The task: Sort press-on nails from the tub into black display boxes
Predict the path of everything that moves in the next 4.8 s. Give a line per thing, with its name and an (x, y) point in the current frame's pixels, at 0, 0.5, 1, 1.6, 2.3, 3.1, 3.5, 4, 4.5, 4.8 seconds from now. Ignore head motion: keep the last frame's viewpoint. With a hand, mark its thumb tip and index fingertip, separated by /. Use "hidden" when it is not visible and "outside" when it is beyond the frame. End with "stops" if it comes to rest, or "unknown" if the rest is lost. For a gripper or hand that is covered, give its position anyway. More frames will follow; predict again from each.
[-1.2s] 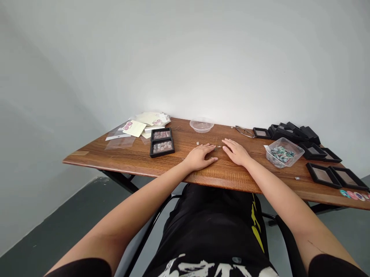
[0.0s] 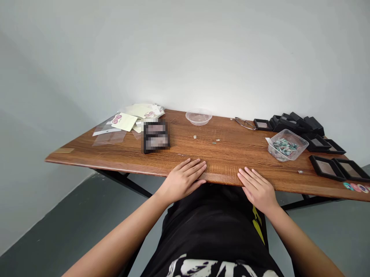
clear plastic tub of press-on nails: (287, 145) (287, 145) (287, 145) (286, 146) (253, 150) (243, 149) stops
small pale lilac scrap: (300, 172) (300, 172) (300, 172) (300, 172) (300, 172) (300, 172) (297, 175) (294, 179) (291, 183) (287, 182)
left hand: (204, 179)/(209, 165) (203, 181)/(207, 166) (202, 182)/(207, 174) (194, 184)/(203, 179) (188, 177)/(201, 172) (231, 140)/(231, 139) (204, 146)/(206, 136) (200, 148)/(201, 139) (198, 156)/(196, 145) (198, 156)/(196, 145)
right hand: (244, 183)/(237, 172) (245, 186)/(240, 182) (269, 173)/(262, 168) (292, 154)/(290, 150) (253, 165)/(250, 167) (291, 168)/(294, 161) (286, 171)/(286, 161) (292, 180)/(291, 168) (285, 190)/(291, 177) (285, 190)/(288, 181)

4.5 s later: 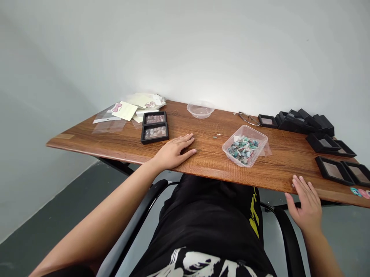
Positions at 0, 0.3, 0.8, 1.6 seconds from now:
left hand: (196, 151)/(196, 139) (197, 150)/(196, 139) (197, 150)/(195, 139) (198, 159)/(197, 144)
right hand: (286, 191)/(294, 179) (286, 192)/(290, 183) (283, 192)/(282, 183) (294, 180)/(290, 172)

